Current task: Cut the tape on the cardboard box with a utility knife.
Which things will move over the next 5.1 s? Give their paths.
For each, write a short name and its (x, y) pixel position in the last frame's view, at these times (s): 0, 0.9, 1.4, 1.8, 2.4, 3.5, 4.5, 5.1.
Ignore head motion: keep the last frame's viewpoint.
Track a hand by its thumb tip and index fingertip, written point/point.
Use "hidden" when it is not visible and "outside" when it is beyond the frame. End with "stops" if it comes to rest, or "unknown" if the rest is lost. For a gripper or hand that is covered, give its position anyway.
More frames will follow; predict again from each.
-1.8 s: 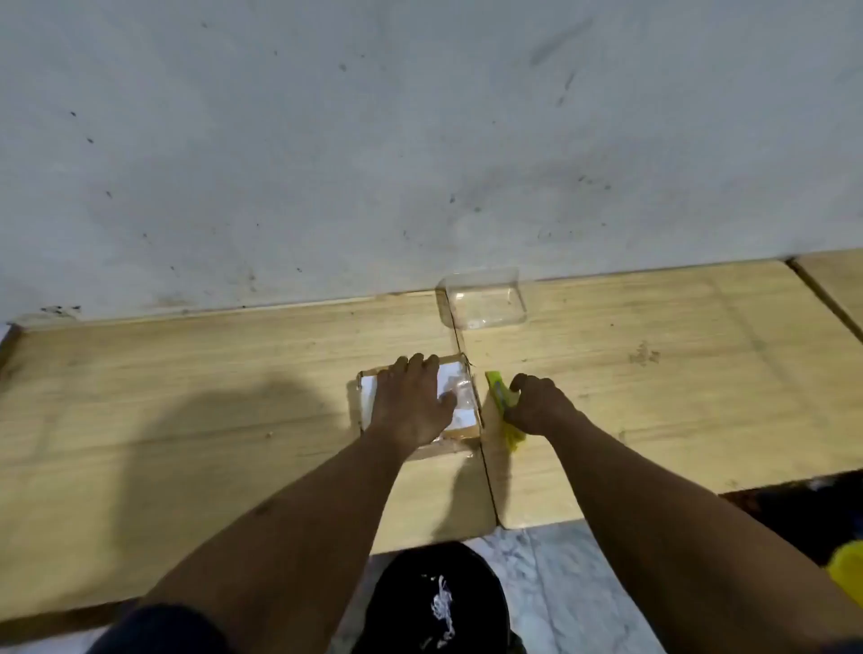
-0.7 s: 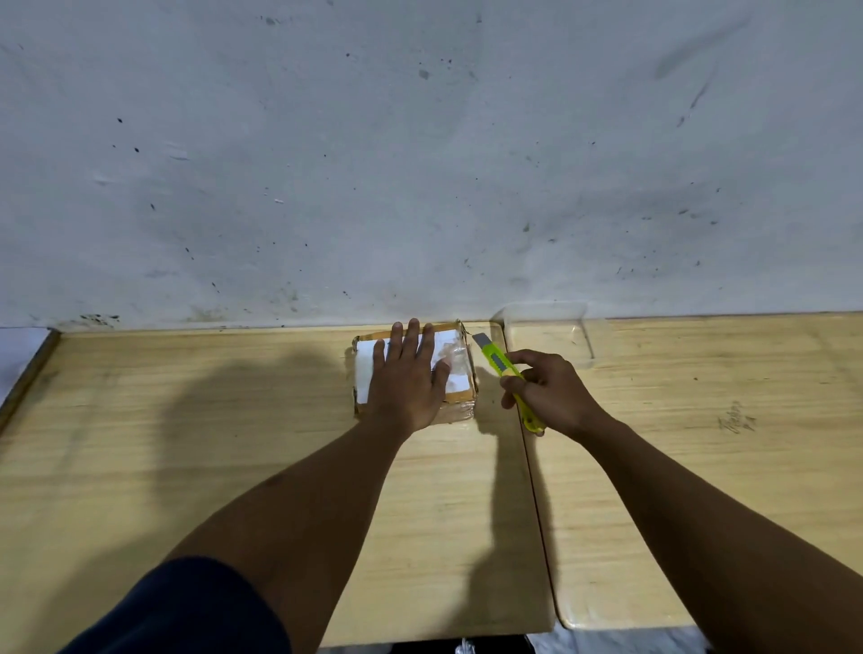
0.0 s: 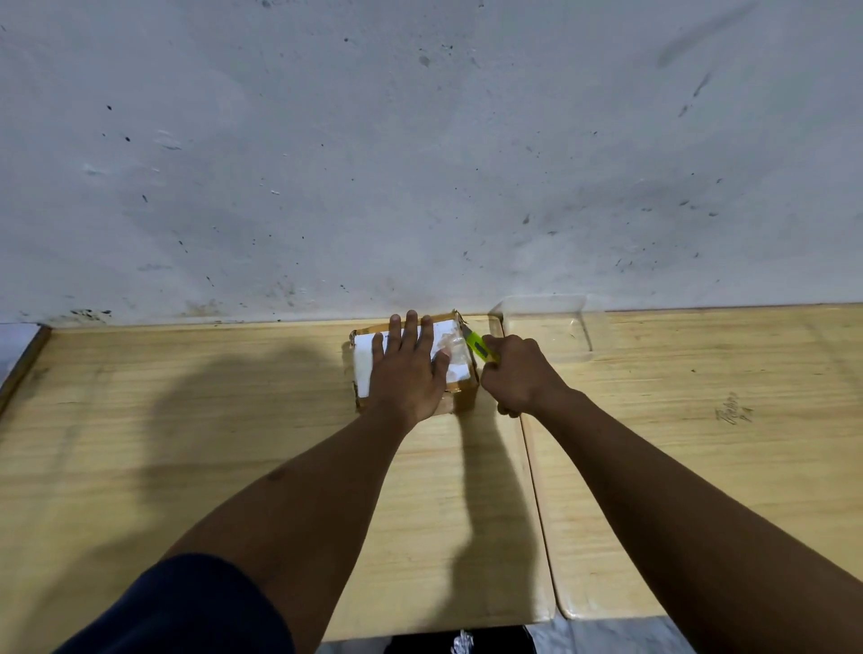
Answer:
cardboard box with white label: (413, 364) (413, 365) (396, 362) (408, 380) (409, 379) (412, 375) (431, 381) (438, 387)
yellow-green utility knife: (491, 359) (532, 365) (539, 394) (501, 394) (486, 388) (542, 408) (544, 400) (535, 409)
left hand: (442, 349)/(425, 315) (441, 354)/(427, 318) (415, 359)/(396, 335) (419, 369)/(408, 334) (430, 367)/(416, 334) (435, 363)/(429, 328) (457, 379)/(457, 340) (471, 372)/(462, 331)
right hand: (494, 367)/(487, 352) (535, 367)/(521, 372) (536, 394)/(517, 378) (500, 395)/(485, 358) (482, 388)/(469, 352) (537, 402)/(509, 380) (540, 388)/(528, 349) (533, 401)/(521, 358)

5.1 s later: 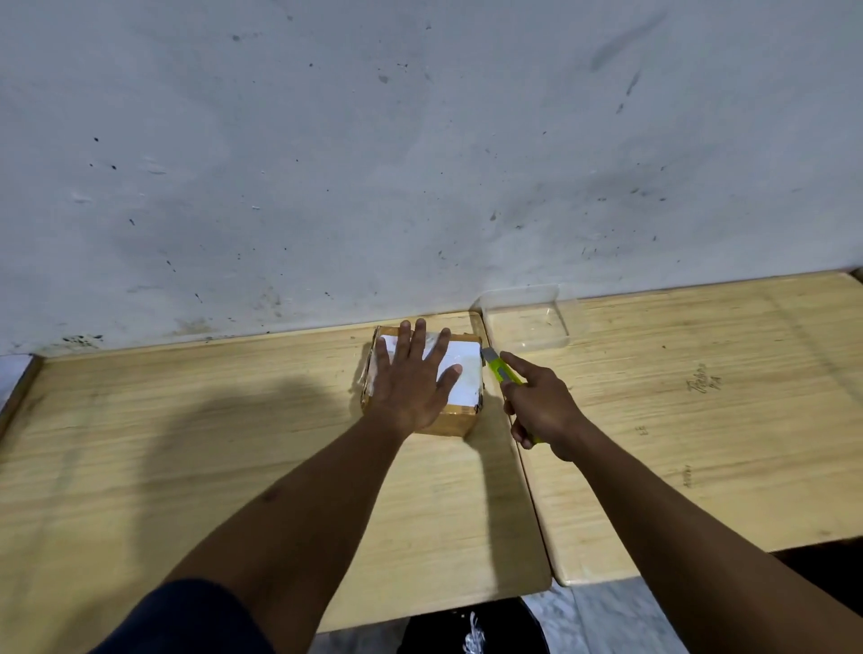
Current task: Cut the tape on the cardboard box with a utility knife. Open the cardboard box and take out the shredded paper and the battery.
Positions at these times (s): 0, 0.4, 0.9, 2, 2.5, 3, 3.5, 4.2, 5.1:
cardboard box with white label: (425, 379) (424, 371) (422, 370) (422, 370) (424, 388) (425, 390) (406, 398) (383, 402) (391, 384)
yellow-green utility knife: (514, 388) (509, 375) (518, 381) (511, 423) (554, 402) (551, 433) (525, 455) stops
left hand: (454, 363)/(443, 326) (452, 353)/(436, 319) (450, 354)/(435, 321) (443, 350)/(435, 319) (446, 370)/(444, 336) (494, 402)/(446, 339) (429, 450)/(397, 352) (311, 390)/(347, 391) (315, 354)/(339, 348)
right hand: (513, 383)/(499, 345) (511, 372)/(494, 338) (517, 379)/(496, 344) (516, 418)/(491, 382) (545, 391)/(537, 358) (539, 414)/(540, 413) (448, 408)/(446, 368) (411, 430)/(420, 373) (408, 321)/(428, 307)

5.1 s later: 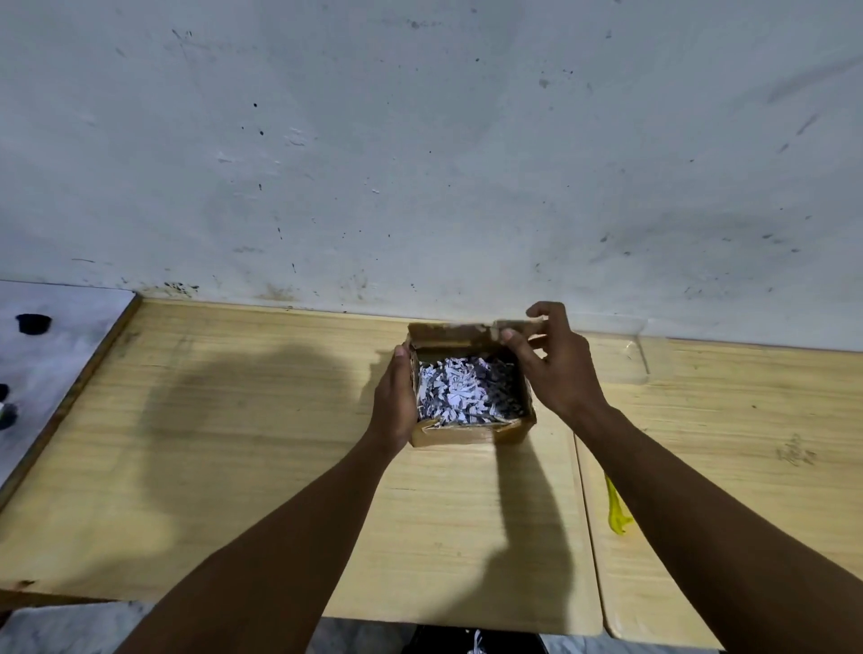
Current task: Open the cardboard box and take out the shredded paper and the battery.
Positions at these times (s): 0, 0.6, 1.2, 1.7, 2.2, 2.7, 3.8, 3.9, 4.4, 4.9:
cardboard box with white label: (469, 388) (466, 376) (461, 356) (460, 356) (462, 352) (460, 356) (462, 368) stops
bunch of white shredded paper: (467, 390) (467, 390) (467, 390) (444, 361) (449, 350) (451, 381) (466, 499) (469, 499) (466, 501) (483, 498)
left hand: (404, 344)/(419, 341) (427, 343)/(410, 317) (424, 311)/(409, 292) (420, 309)/(410, 293) (419, 302)/(415, 288) (387, 343)/(412, 354) (420, 496)/(406, 453) (419, 495)/(407, 453) (417, 494)/(408, 454) (467, 490)/(466, 465)
right hand: (505, 330)/(527, 319) (480, 365)/(515, 305) (487, 333)/(510, 291) (452, 382)/(451, 355) (458, 379)/(466, 356) (447, 413)/(449, 346) (478, 540)/(472, 445) (489, 542)/(481, 443) (481, 523)/(479, 476) (493, 506)/(496, 471)

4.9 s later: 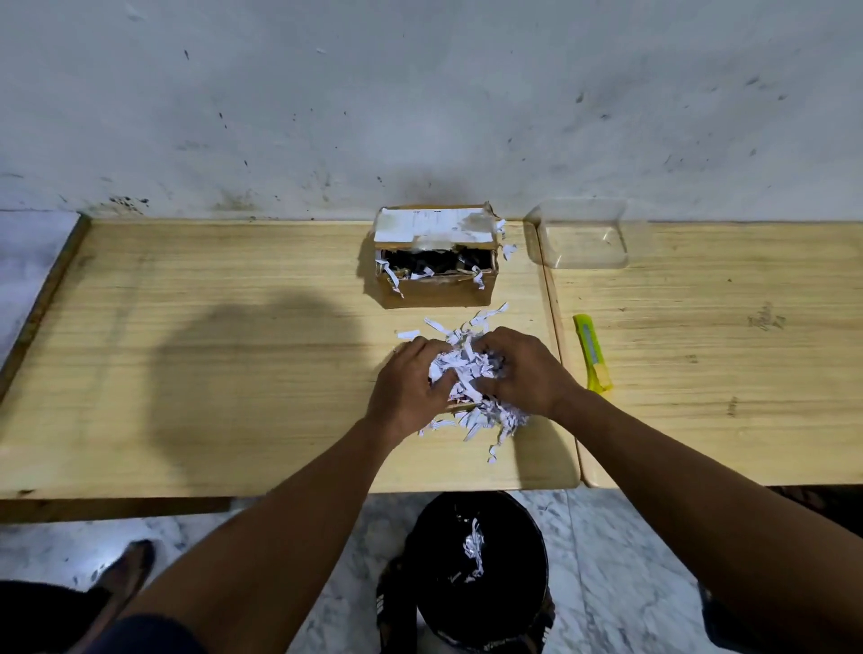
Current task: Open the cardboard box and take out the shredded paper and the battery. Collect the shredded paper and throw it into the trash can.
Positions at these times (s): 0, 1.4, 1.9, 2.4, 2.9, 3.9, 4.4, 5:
bunch of white shredded paper: (465, 380) (502, 367) stops
bunch of teal and red batteries in brown cardboard sleeves: hidden (457, 382) (454, 365) (443, 350) (466, 342) (683, 329) (696, 347) (695, 347)
left hand: (449, 373)/(447, 351) (417, 354)/(406, 322) (415, 358)/(408, 323) (414, 362)/(407, 319) (416, 361)/(407, 331) (494, 356)/(478, 326) (497, 344)/(488, 309) (444, 355)/(431, 327)
right hand: (474, 385)/(476, 354) (485, 398)/(474, 388) (468, 402)/(456, 369) (445, 365)/(438, 331) (460, 364)/(465, 330) (665, 337)/(706, 303) (644, 325)/(682, 295) (595, 366)/(604, 337)

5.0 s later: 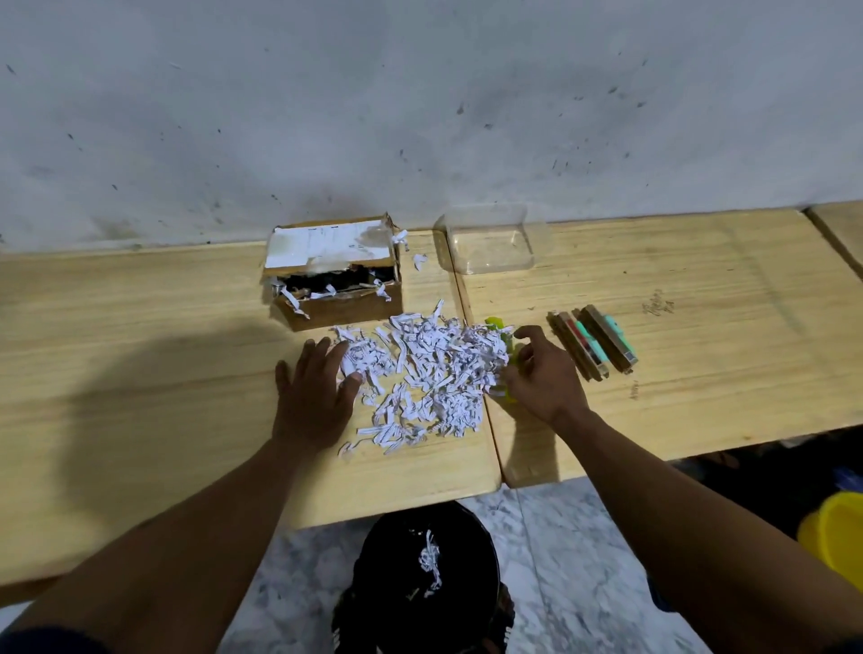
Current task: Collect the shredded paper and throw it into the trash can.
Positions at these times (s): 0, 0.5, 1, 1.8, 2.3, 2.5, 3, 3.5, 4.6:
yellow-green utility knife: (503, 357) (514, 354) (545, 334) stops
bunch of white shredded paper: (425, 375) (425, 375) (425, 375) (415, 380) (416, 385) (414, 385) (416, 389) (418, 392) (411, 386)
left hand: (354, 374)/(343, 345) (353, 373)/(344, 346) (354, 373)/(344, 347) (336, 361)/(326, 339) (344, 358)/(334, 333) (352, 363)/(343, 335) (359, 352)/(352, 324) (339, 356)/(338, 329) (406, 456)/(364, 349)
right hand: (506, 367)/(513, 338) (509, 373)/(516, 343) (548, 348)/(550, 334) (476, 340)/(475, 328) (485, 338)/(494, 314) (470, 349)/(468, 326) (459, 335)/(455, 312) (424, 285)/(419, 261) (428, 456)/(436, 345)

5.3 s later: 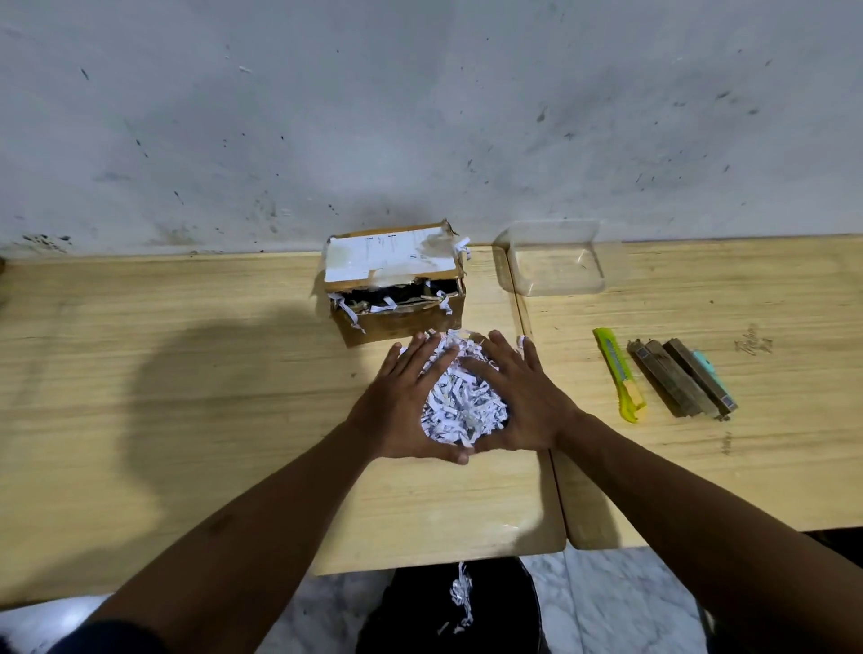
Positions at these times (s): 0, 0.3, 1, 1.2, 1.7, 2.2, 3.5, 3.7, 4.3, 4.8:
bunch of white shredded paper: (460, 394) (458, 396) (479, 504) (508, 614) (483, 603) (470, 604) (455, 602) stops
left hand: (469, 458)/(453, 345) (451, 417)/(448, 367) (463, 552)/(465, 529) outside/(501, 648) outside/(487, 623) (494, 653)/(468, 614) (347, 400)/(329, 360) (346, 398)/(327, 357) (345, 398)/(329, 360) (452, 468)/(441, 415)
right hand: (466, 445)/(462, 354) (459, 419)/(456, 374) (484, 550)/(483, 532) outside outside/(504, 638) outside/(508, 632) (445, 376)/(446, 350) (417, 400)/(406, 389) (392, 411)/(389, 421) (497, 639)/(475, 631)

